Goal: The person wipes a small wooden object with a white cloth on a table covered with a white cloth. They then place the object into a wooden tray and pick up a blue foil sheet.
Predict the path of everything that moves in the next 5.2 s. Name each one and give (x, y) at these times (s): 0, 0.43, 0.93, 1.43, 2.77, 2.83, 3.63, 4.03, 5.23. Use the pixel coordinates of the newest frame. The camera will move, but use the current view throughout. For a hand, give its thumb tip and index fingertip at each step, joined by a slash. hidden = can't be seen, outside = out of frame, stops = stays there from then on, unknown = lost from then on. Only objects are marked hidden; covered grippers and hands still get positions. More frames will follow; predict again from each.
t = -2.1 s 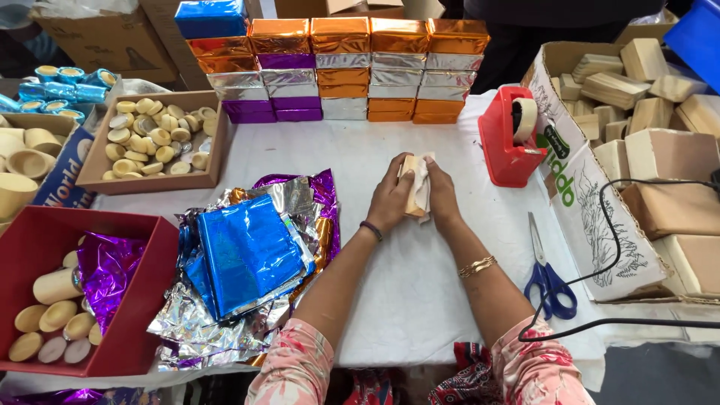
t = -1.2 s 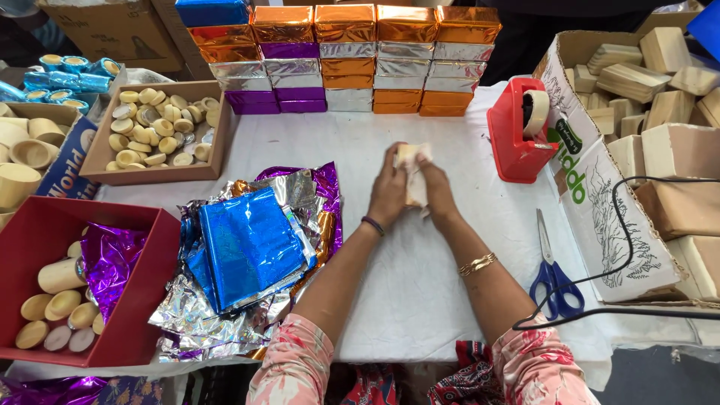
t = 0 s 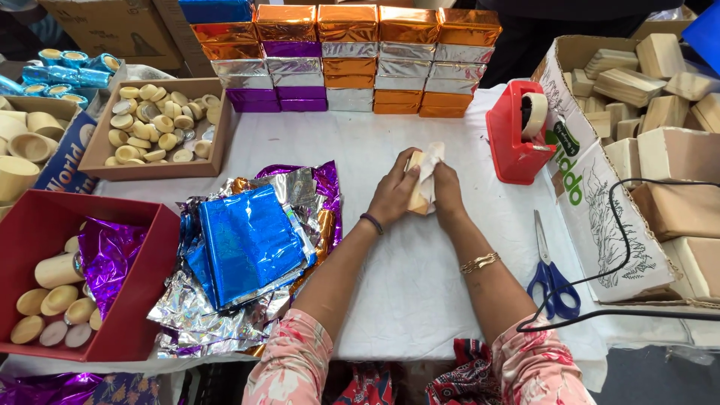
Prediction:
wooden block base with two round recesses: (421, 183) (405, 170) (379, 157) (392, 150) (398, 154) (386, 151) (406, 156) (398, 154) (399, 160)
flat wooden lid: (415, 181) (401, 166) (374, 155) (389, 147) (393, 151) (381, 148) (402, 152) (393, 151) (395, 156)
small white wiping cloth: (429, 172) (409, 188) (394, 195) (410, 179) (409, 179) (398, 182) (402, 189) (395, 191) (395, 201)
left hand: (411, 163)/(411, 148) (395, 156)/(394, 139) (369, 147)/(364, 133) (397, 151)/(367, 145) (396, 155)/(382, 129) (385, 152)/(369, 129) (396, 159)/(380, 132) (396, 155)/(376, 129) (389, 155)/(380, 134)
right hand: (430, 165)/(416, 173) (409, 169)/(399, 186) (388, 177)/(382, 195) (418, 168)/(413, 158) (421, 164)/(416, 153) (404, 170)/(409, 155) (414, 159)/(405, 151) (413, 163)/(397, 162) (403, 172)/(394, 183)

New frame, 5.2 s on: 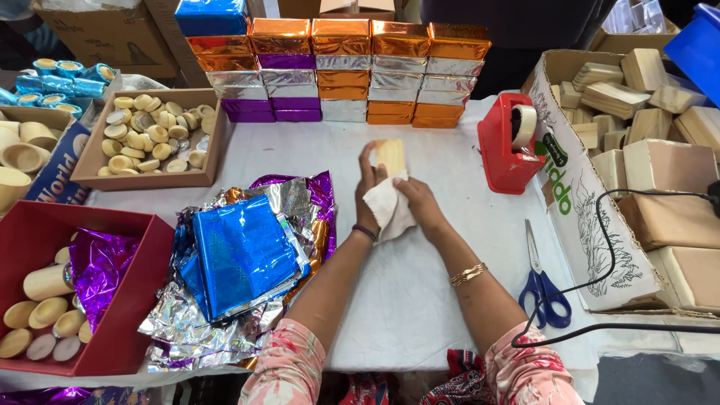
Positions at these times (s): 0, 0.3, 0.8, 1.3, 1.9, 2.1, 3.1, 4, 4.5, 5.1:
wooden block base with two round recesses: (393, 168) (411, 177) (407, 172) (403, 166) (421, 188) (425, 194) (416, 189) (398, 179) (382, 170) (403, 187)
flat wooden lid: (388, 164) (408, 174) (403, 168) (399, 163) (416, 188) (421, 194) (410, 187) (393, 178) (375, 169) (397, 185)
small white wiping cloth: (388, 208) (407, 186) (413, 183) (394, 197) (414, 185) (426, 174) (430, 166) (417, 186) (385, 196) (417, 184)
left hand: (382, 163)/(373, 142) (410, 176)/(405, 150) (409, 183)/(409, 161) (392, 167)/(386, 146) (414, 181)/(401, 152) (414, 188)/(405, 159) (405, 172)/(404, 160) (395, 164)/(403, 157) (372, 155)/(384, 158) (395, 163)/(408, 170)
right hand: (396, 180)/(387, 190) (428, 163)/(414, 160) (422, 162)/(412, 158) (401, 174)/(391, 170) (424, 166)/(410, 168) (445, 157)/(424, 161) (439, 164)/(445, 162) (415, 186)/(415, 180) (385, 212)/(378, 200) (408, 195)/(402, 183)

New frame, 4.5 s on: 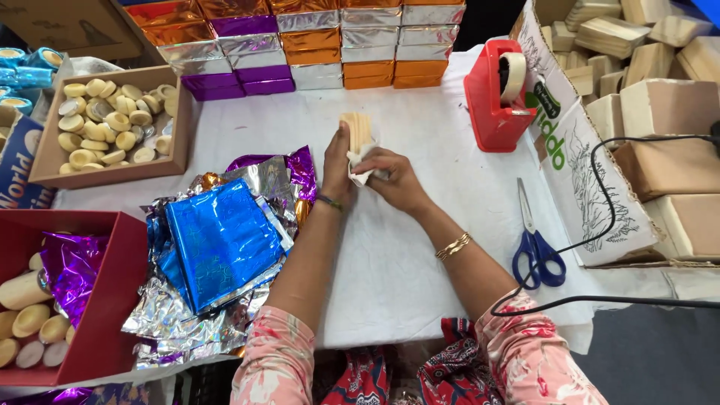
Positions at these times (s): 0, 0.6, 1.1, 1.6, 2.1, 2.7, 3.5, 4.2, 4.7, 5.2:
wooden block base with two round recesses: (360, 139) (383, 155) (386, 157) (387, 157) (390, 157) (378, 146) (383, 156) (386, 160) stops
flat wooden lid: (353, 138) (377, 154) (380, 156) (381, 156) (384, 155) (372, 144) (378, 154) (380, 158) stops
small white wiping cloth: (364, 166) (396, 151) (405, 146) (408, 143) (412, 140) (378, 171) (399, 149) (407, 141) stops
left hand: (347, 124)/(362, 126) (371, 130)/(388, 137) (375, 131)/(389, 138) (376, 133)/(391, 139) (378, 134)/(394, 140) (364, 130)/(381, 137) (372, 134)/(388, 142) (376, 133)/(393, 145) (379, 136)/(393, 145) (382, 136)/(395, 144)
right hand: (366, 182)/(357, 171) (388, 163)/(380, 151) (388, 154)/(387, 143) (395, 147)/(394, 136) (402, 141)/(403, 130) (381, 171)/(375, 161) (399, 146)/(399, 136) (397, 147)/(394, 136) (402, 142)/(403, 132) (403, 142)/(404, 132)

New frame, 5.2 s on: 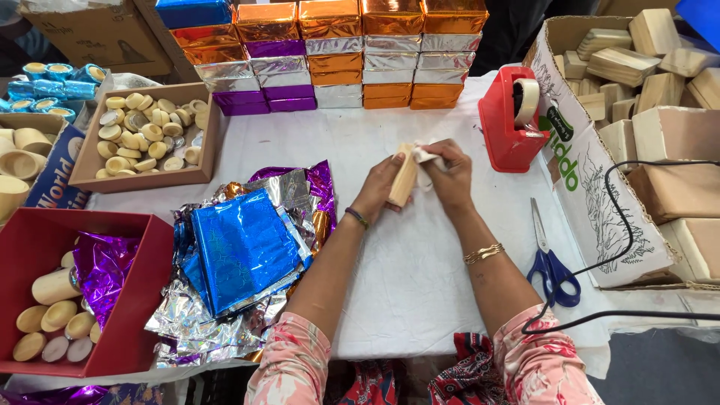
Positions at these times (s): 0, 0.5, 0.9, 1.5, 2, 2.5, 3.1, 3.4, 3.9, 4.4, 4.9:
wooden block base with two round recesses: (405, 177) (402, 175) (406, 176) (406, 175) (402, 176) (403, 176) (394, 158) (409, 172) (404, 175) stops
flat wooden lid: (399, 174) (396, 173) (401, 174) (400, 173) (396, 175) (398, 175) (388, 156) (403, 169) (398, 174) stops
small white wiping cloth: (425, 162) (421, 164) (429, 161) (428, 159) (421, 164) (422, 162) (397, 188) (436, 158) (424, 160) stops
left hand: (400, 152)/(412, 160) (398, 151)/(410, 159) (401, 150)/(413, 161) (390, 144)/(414, 170) (389, 145)/(413, 170) (390, 146)/(412, 174) (373, 140)/(399, 152) (411, 157)/(404, 158) (399, 154)/(399, 140) stops
right hand: (420, 158)/(421, 149) (417, 159)/(419, 149) (419, 163)/(419, 153) (425, 153)/(426, 142) (420, 156)/(420, 146) (419, 154)/(420, 144) (398, 178)/(395, 168) (423, 152)/(426, 144) (412, 159)/(413, 149) (420, 153)/(421, 147) (419, 154)/(419, 147)

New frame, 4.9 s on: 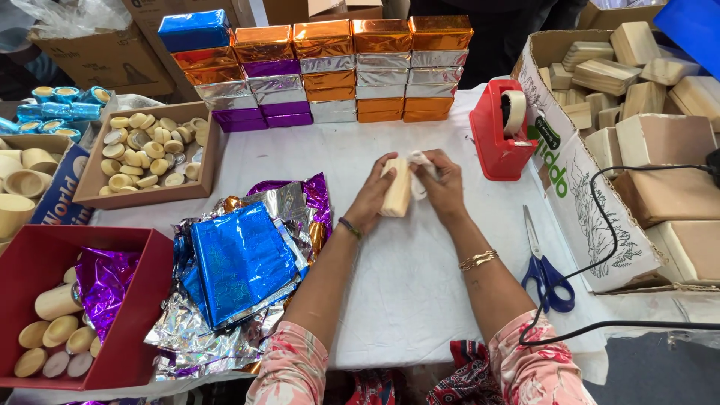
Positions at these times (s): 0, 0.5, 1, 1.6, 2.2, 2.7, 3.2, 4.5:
wooden block base with two round recesses: (398, 188) (394, 184) (392, 184) (381, 177) (392, 183) (386, 176) (384, 175) (407, 178)
flat wooden lid: (393, 187) (388, 183) (386, 183) (375, 175) (388, 182) (381, 175) (379, 174) (407, 173)
small white wiping cloth: (420, 171) (414, 175) (411, 179) (390, 202) (408, 183) (404, 188) (400, 186) (382, 183)
left hand: (391, 168)/(396, 154) (388, 163)/(393, 149) (387, 164)/(393, 151) (373, 160)/(375, 145) (386, 162)/(384, 143) (376, 158)/(376, 141) (373, 158)/(373, 140) (391, 191)/(389, 180)
right hand: (413, 166)/(413, 160) (414, 167)/(412, 162) (412, 171)/(411, 165) (384, 199)/(378, 192) (397, 184)/(394, 175) (394, 190)/(391, 185) (389, 188)/(387, 183) (383, 187)/(381, 176)

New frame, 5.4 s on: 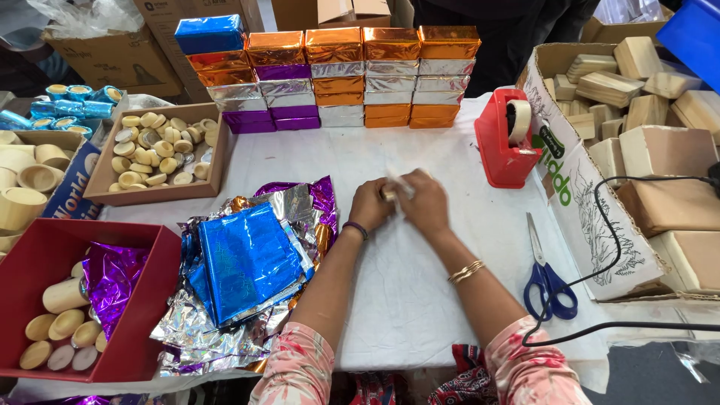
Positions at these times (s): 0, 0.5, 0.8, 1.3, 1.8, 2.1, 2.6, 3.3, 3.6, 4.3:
wooden block base with two round recesses: (398, 190) (404, 191) (404, 190) (406, 192) (408, 205) (408, 210) (406, 206) stops
flat wooden lid: (397, 186) (402, 185) (403, 185) (405, 187) (407, 201) (405, 198) (385, 182) (358, 208) stops
small white wiping cloth: (399, 185) (428, 171) (398, 185) (484, 172) (515, 194) stops
left hand: (400, 200)/(393, 190) (407, 205)/(399, 185) (400, 200)/(395, 190) (410, 193)/(392, 179) (410, 197)/(400, 180) (406, 190)/(393, 161) (396, 190)/(384, 158) (314, 128)/(320, 124) (239, 132)/(247, 128) (199, 151)/(184, 148)
right hand: (392, 185)/(394, 183) (415, 171)/(422, 172) (392, 187)/(394, 184) (476, 168)/(471, 161) (418, 224)/(420, 163) (417, 226)/(421, 163) (417, 226)/(418, 173) (388, 223)/(388, 181) (336, 285)/(317, 266) (337, 296)/(313, 255)

